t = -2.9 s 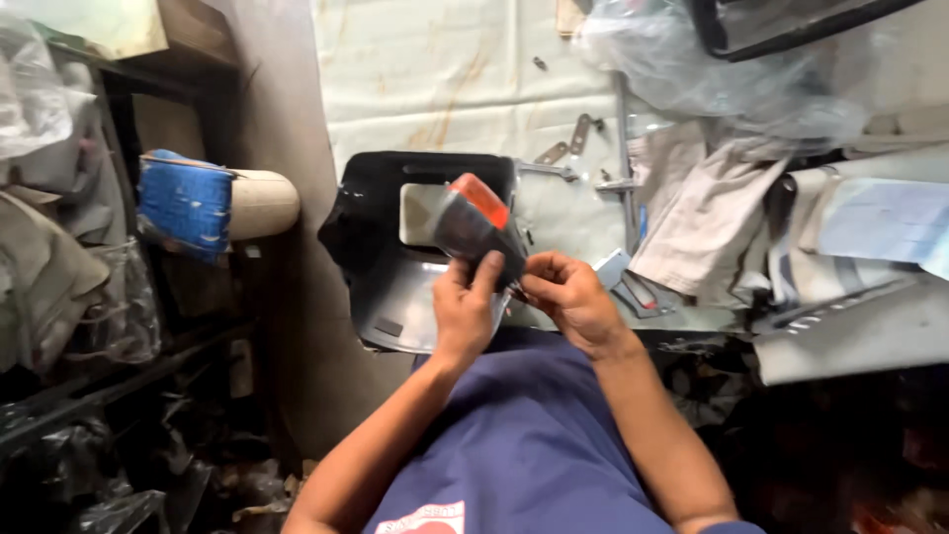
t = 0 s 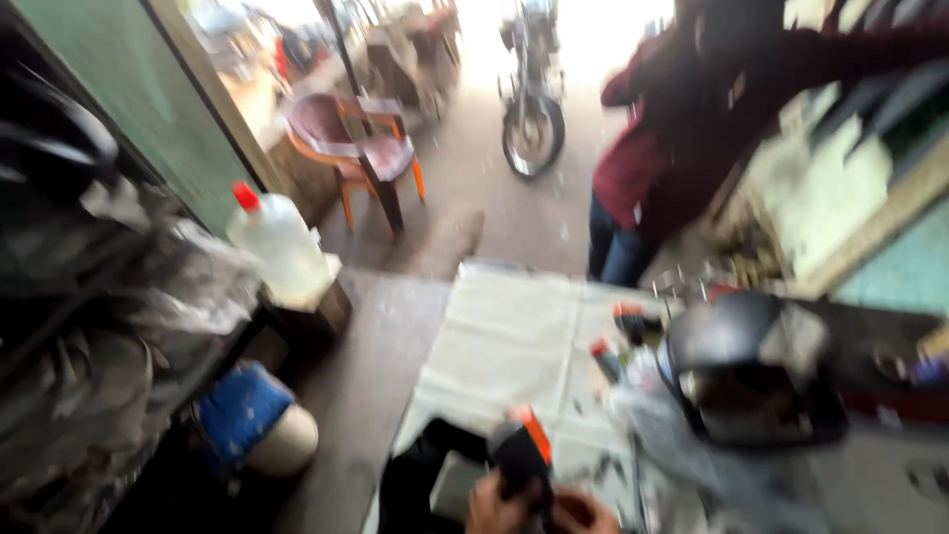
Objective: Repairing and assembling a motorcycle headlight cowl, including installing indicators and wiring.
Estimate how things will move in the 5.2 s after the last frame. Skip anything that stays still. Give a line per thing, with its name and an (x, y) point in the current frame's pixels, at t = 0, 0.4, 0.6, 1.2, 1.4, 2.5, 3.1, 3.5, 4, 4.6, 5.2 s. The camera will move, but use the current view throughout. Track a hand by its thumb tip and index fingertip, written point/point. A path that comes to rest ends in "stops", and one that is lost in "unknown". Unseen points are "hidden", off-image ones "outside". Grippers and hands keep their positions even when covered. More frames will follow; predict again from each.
orange and black turn indicator with wire: (520, 454) (511, 423) (526, 427) outside outside hidden hidden hidden hidden hidden hidden
glossy black headlight cowl: (430, 482) (430, 482) (430, 482) (430, 482) (430, 482) (472, 487) (474, 493) (479, 502) (478, 512) stops
left hand: (535, 483)/(534, 468) (511, 434)/(529, 447) (546, 470)/(554, 467) outside outside (546, 506)/(545, 498) (563, 506)/(563, 493) (556, 501)/(559, 505) (544, 509)/(547, 510) (560, 518)/(560, 515) (542, 501)/(543, 498)
right hand: (554, 509)/(556, 493) (615, 518)/(613, 498) (617, 514)/(593, 516) (748, 504)/(707, 512) (692, 475)/(654, 493) (612, 516)/(604, 524) (601, 519)/(591, 515) (590, 515)/(583, 511) outside (572, 522)/(564, 526) (619, 475)/(635, 484)

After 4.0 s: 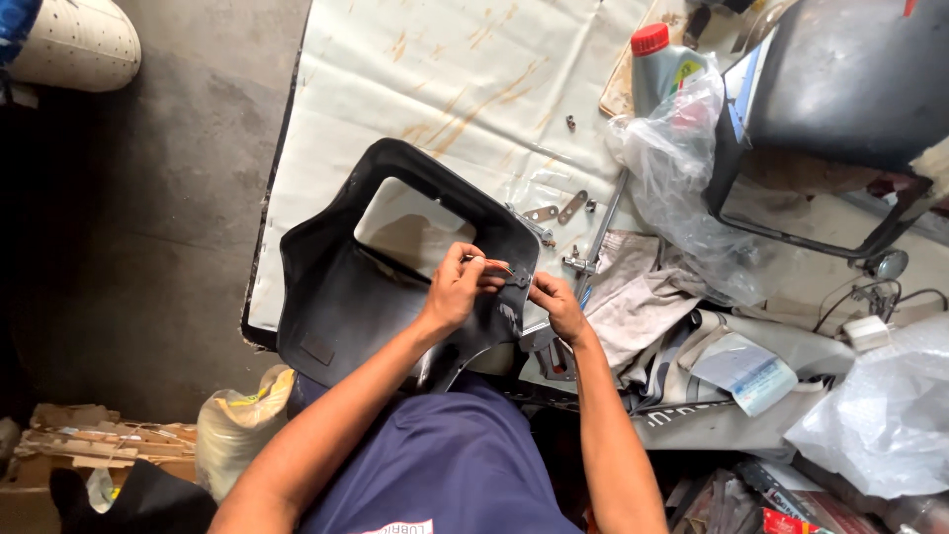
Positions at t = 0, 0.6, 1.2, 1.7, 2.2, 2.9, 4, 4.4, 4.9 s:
glossy black headlight cowl: (403, 270) (403, 270) (403, 270) (403, 270) (403, 270) (403, 270) (403, 270) (419, 274) (422, 277)
flat metal bracket with holes: (572, 206) (572, 206) (579, 210) (601, 269) (566, 280) (563, 276) (524, 263) (519, 266) (522, 282)
left hand: (481, 261)/(482, 257) (494, 264)/(490, 252) (486, 263)/(487, 258) (523, 300)/(531, 280) (540, 305)/(539, 302) (538, 295)/(534, 298) (526, 231)/(524, 228) (497, 212)/(501, 211) (518, 309)/(515, 270)
right hand: (529, 288)/(515, 285) (507, 272)/(495, 270) (564, 213)/(575, 222) (591, 270)/(590, 267) (578, 288)/(577, 276) (565, 293)/(571, 284) (549, 269)/(528, 260) (549, 271)/(532, 269) (556, 293)/(533, 286)

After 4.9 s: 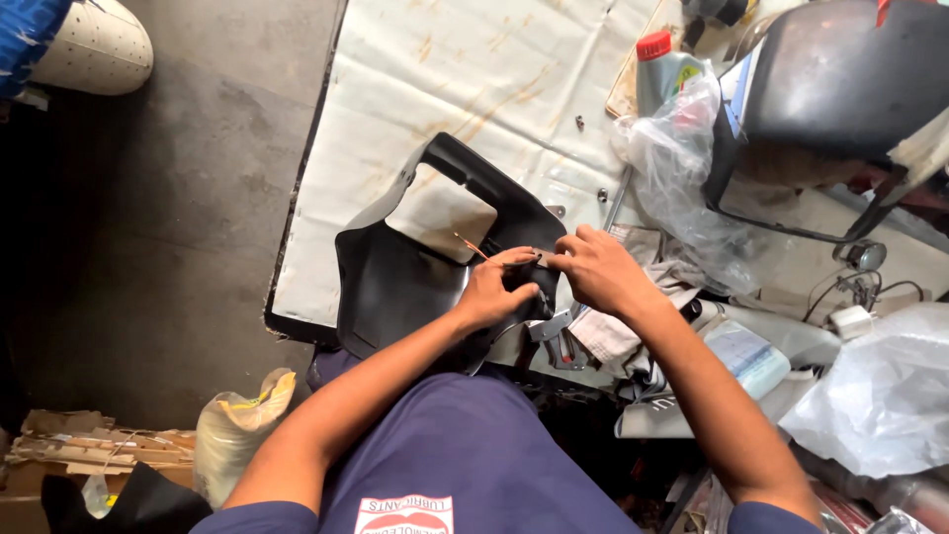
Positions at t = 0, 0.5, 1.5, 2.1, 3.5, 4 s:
orange and black turn indicator with wire: hidden hidden (568, 339) (546, 308) (528, 309) (536, 303)
glossy black headlight cowl: (442, 260) (436, 255) (395, 231) stops
left hand: (535, 289)/(530, 253) (552, 309)/(523, 249) (429, 311)/(447, 258) (469, 308)/(474, 267) (460, 308)/(468, 261) (473, 305)/(472, 266)
right hand: (573, 271)/(550, 265) (504, 313)/(516, 289) (565, 354)/(583, 316) (553, 321)/(550, 303) (542, 315)/(529, 288) (557, 288)/(529, 287)

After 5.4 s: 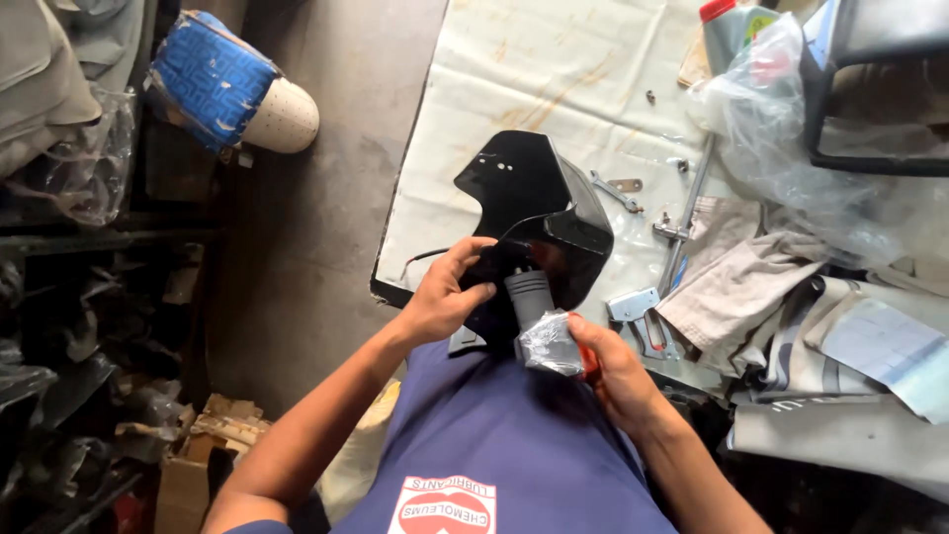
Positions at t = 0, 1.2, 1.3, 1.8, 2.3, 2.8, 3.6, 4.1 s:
orange and black turn indicator with wire: (547, 331) (569, 328) (563, 328) (550, 328) (547, 330) (547, 322) (533, 340) (526, 348)
glossy black headlight cowl: (526, 230) (481, 209) (484, 209) (505, 204) (513, 200) (499, 197) (512, 211) (490, 223)
left hand: (492, 291)/(502, 249) (501, 273)/(513, 248) (508, 269)/(517, 245) (511, 266)/(523, 250) (517, 269)/(535, 247) (503, 282)/(533, 254) (511, 284)/(535, 262) (488, 288)/(512, 280)
right hand: (576, 320)/(544, 331) (596, 312)/(571, 307) (595, 315)/(568, 311) (526, 368)/(569, 305) (523, 367)/(564, 303) (522, 361)/(558, 295) (557, 318)/(556, 298) (544, 359)/(545, 324)

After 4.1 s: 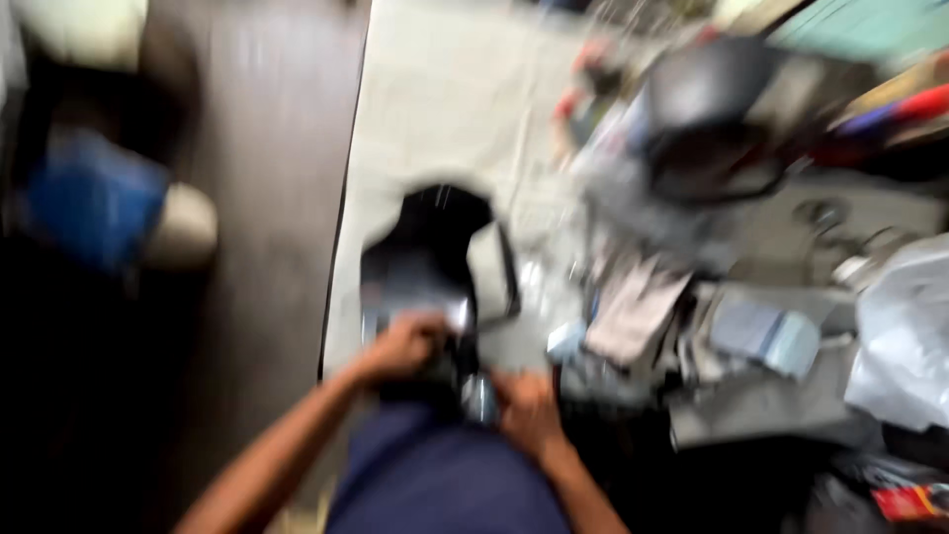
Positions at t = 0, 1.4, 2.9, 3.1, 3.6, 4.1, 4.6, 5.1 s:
orange and black turn indicator with wire: (476, 392) (494, 382) (528, 367) (528, 385) (512, 368) (489, 369) (465, 387) (500, 393)
glossy black headlight cowl: (430, 279) (426, 260) (406, 247) (439, 265) (424, 273) (451, 270) (461, 273) (440, 264)
flat metal bracket with holes: hidden (460, 319) (464, 293) hidden hidden hidden hidden hidden
left hand: (434, 340)/(455, 329) (441, 343)/(452, 327) (450, 324)/(456, 299) (456, 312)/(461, 301) (466, 337)/(472, 316) (453, 340)/(463, 308) (460, 369)/(465, 325) (492, 400)/(477, 331)
right hand: (494, 399)/(490, 366) (488, 390)/(489, 347) (531, 384)/(519, 339) (532, 406)/(527, 353) (516, 406)/(506, 331) (489, 408)/(492, 331) (488, 388)/(477, 360) (500, 436)/(500, 351)

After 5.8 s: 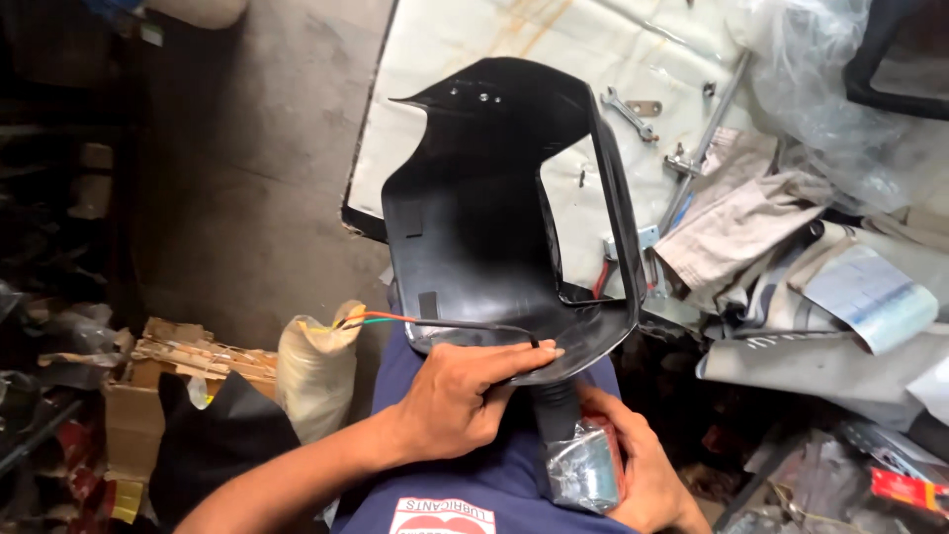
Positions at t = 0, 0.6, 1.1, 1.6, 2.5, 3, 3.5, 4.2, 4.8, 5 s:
orange and black turn indicator with wire: (580, 454) (583, 430) (579, 366) (561, 341) (565, 343) (537, 333) (522, 346) stops
glossy black headlight cowl: (507, 225) (496, 212) (487, 201) (501, 215) (497, 207) (480, 174) (469, 179) (480, 187) (477, 180) (479, 179)
flat metal bracket with holes: (550, 352) (543, 327) hidden hidden hidden (512, 269) (510, 289) (514, 297) stops
left hand: (505, 382)/(550, 345) (495, 363)/(545, 322) (524, 316)/(560, 280) (507, 297)/(535, 266) (519, 332)/(538, 275) (500, 295)/(502, 273) (498, 316)/(512, 285) (494, 319)/(508, 297) (500, 311)/(510, 288) (499, 313)/(513, 291)
right hand: (576, 507)/(574, 388) (574, 492)/(567, 355) (570, 421)/(571, 306) (551, 388)/(561, 300) (555, 392)/(562, 300) (525, 378)/(550, 294) (543, 372)/(546, 324) (528, 272)/(519, 266) (532, 279)/(520, 275) (533, 278)/(519, 272)

